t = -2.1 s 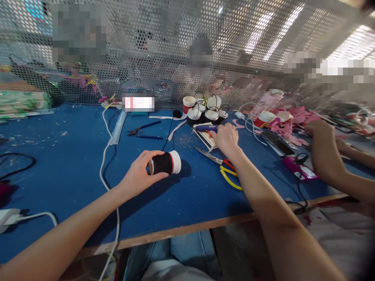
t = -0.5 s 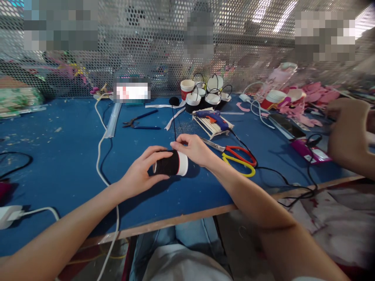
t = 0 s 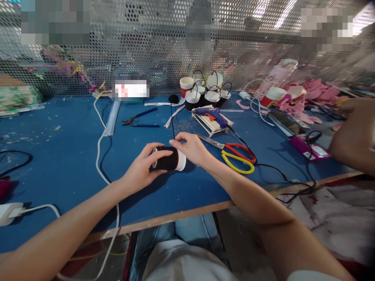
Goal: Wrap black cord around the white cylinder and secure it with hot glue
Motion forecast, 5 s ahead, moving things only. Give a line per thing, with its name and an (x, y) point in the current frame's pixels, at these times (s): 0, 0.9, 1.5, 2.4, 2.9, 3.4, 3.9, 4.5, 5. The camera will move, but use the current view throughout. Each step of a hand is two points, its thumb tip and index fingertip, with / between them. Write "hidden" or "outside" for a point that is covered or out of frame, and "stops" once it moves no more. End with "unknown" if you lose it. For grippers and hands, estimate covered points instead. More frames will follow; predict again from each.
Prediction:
white cup wrapped in black cord: (169, 158) (170, 161) (173, 171) (161, 153) (162, 152) (161, 151) (160, 150) (167, 157) (167, 157)
blue hot glue gun: (213, 115) (213, 115) (213, 115) (214, 105) (198, 135) (198, 140) (198, 143) (197, 138) (198, 138)
left hand: (164, 168)/(171, 154) (169, 173)/(170, 152) (169, 181)/(176, 160) (159, 162)/(162, 143) (159, 160)/(163, 145) (161, 161)/(162, 143) (163, 162)/(161, 141) (163, 165)/(169, 151) (162, 164)/(170, 152)
right hand: (169, 141)/(176, 146) (169, 142)/(175, 146) (171, 142)/(174, 147) (210, 119)/(213, 116) (194, 146)/(199, 149) (198, 149)/(197, 150) (199, 150)/(197, 152) (198, 148)/(202, 151) (198, 148)/(200, 151)

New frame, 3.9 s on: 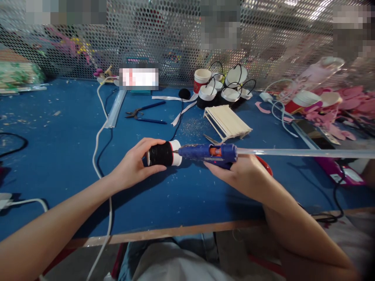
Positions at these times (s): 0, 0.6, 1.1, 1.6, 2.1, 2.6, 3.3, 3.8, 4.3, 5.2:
white cup wrapped in black cord: (164, 154) (171, 162) (171, 162) (166, 157) (164, 156) (171, 163) (167, 159) (170, 162) (173, 166) (175, 167)
blue hot glue gun: (212, 154) (212, 147) (213, 148) (216, 154) (215, 157) (214, 148) (233, 107) (233, 119) stops
black cord: (179, 123) (179, 123) (179, 123) (179, 123) (179, 123) (179, 123) (179, 123) (179, 123) (191, 128) (185, 127)
left hand: (165, 167)/(167, 143) (166, 171)/(174, 157) (165, 170)/(175, 158) (166, 169)/(170, 149) (166, 169)/(165, 145) (165, 172)/(175, 159) (165, 170)/(168, 148) (165, 173)/(174, 156) (169, 181)/(176, 154) (170, 184)/(179, 161)
right hand: (211, 162)/(208, 163) (209, 157)/(214, 161) (210, 157)/(212, 161) (213, 166)/(215, 165) (214, 166)/(211, 167) (211, 158)/(217, 164) (229, 111)/(237, 121) (187, 131)/(183, 145) (186, 136)/(189, 142) (178, 141)/(187, 149)

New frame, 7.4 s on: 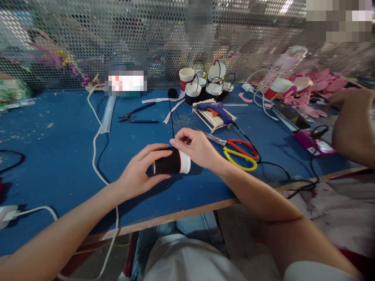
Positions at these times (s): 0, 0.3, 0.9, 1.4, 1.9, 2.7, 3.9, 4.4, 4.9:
white cup wrapped in black cord: (172, 162) (171, 159) (169, 163) (172, 170) (163, 156) (160, 149) (157, 148) (160, 150) (162, 153)
blue hot glue gun: (214, 110) (214, 110) (214, 110) (214, 110) (212, 107) (201, 130) (199, 146) (201, 143) (202, 141)
black cord: (172, 125) (171, 125) (170, 129) (169, 129) (166, 119) stops
left hand: (169, 175)/(172, 153) (168, 171)/(168, 147) (170, 174)/(169, 151) (171, 182)/(175, 158) (165, 167)/(165, 145) (160, 160)/(160, 140) (161, 159)/(157, 138) (161, 162)/(161, 141) (159, 163)/(164, 145)
right hand: (171, 141)/(178, 146) (170, 139)/(177, 144) (168, 141)/(174, 145) (168, 135)/(173, 140) (216, 116)/(217, 112) (193, 144)/(196, 147) (200, 154)/(195, 155) (201, 149)/(197, 153) (203, 147)/(198, 152)

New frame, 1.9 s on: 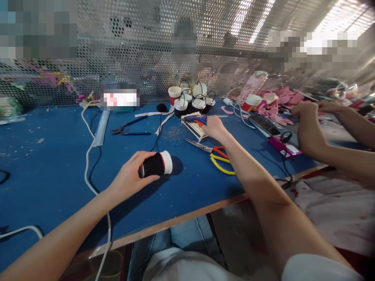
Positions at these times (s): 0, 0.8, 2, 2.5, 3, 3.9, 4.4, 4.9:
white cup wrapped in black cord: (156, 165) (152, 159) (150, 158) (153, 159) (155, 162) (152, 161) (154, 162) (157, 164)
blue hot glue gun: (198, 119) (186, 139) (186, 153) (186, 150) (186, 148) (186, 152) (187, 150) (185, 147)
left hand: (157, 175)/(157, 154) (153, 169)/(153, 150) (153, 167)/(150, 149) (154, 170)/(153, 151) (152, 171)/(156, 154) (155, 171)/(151, 152) (155, 172)/(153, 153) (156, 173)/(158, 156)
right hand: (202, 126)/(203, 124) (182, 152)/(185, 154) (188, 161)/(185, 162) (189, 156)/(186, 160) (190, 154)/(187, 159) (191, 158)/(188, 164) (191, 156)/(189, 161) (189, 153)/(188, 157)

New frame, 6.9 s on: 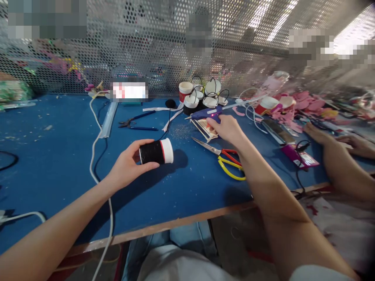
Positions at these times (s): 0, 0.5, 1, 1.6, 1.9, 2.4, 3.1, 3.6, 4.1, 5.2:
white cup wrapped in black cord: (156, 152) (161, 158) (169, 169) (170, 175) (172, 176) (171, 171) (167, 170) (168, 169) (170, 170) (166, 169)
blue hot glue gun: (209, 114) (211, 123) (211, 123) (211, 123) (211, 123) (211, 123) (211, 123) (211, 123) (211, 123) (207, 119)
black cord: (168, 126) (168, 126) (173, 135) (182, 138) (180, 135) (176, 135) (173, 134) (175, 133) (173, 133) (166, 129)
left hand: (158, 164)/(153, 142) (161, 171)/(161, 148) (165, 182)/(169, 155) (168, 187)/(167, 163) (169, 190)/(169, 162) (168, 183)/(170, 159) (166, 172)/(164, 159) (167, 179)/(166, 158) stops
right hand: (207, 120)/(213, 127) (189, 126)/(190, 132) (169, 146)/(170, 151) (179, 136)/(184, 144) (175, 137)/(181, 146) (171, 144)/(178, 152) (169, 149)/(178, 156) (171, 149)/(178, 155) (169, 150)/(175, 156) (212, 128)/(214, 129)

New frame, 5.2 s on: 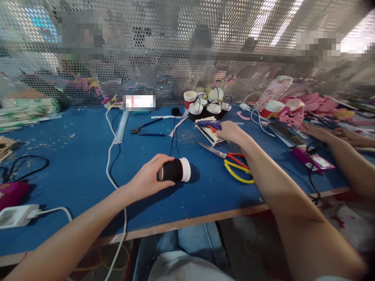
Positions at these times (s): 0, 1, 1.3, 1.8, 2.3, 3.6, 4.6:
white cup wrapped in black cord: (174, 170) (168, 160) (168, 161) (167, 160) (167, 160) (170, 164) (169, 163)
blue hot glue gun: (212, 124) (204, 147) (205, 151) (205, 156) (205, 159) (205, 152) (205, 152)
left hand: (173, 182)/(176, 161) (167, 170)/(169, 152) (168, 171)/(168, 152) (168, 169)/(166, 151) (168, 170)/(166, 151) (167, 171)/(171, 156) (168, 172)/(170, 155)
right hand: (217, 132)/(218, 133) (199, 157)/(201, 157) (203, 159)/(202, 160) (204, 162)/(203, 166) (204, 165)/(204, 166) (205, 158)/(203, 162) (204, 158)/(203, 160)

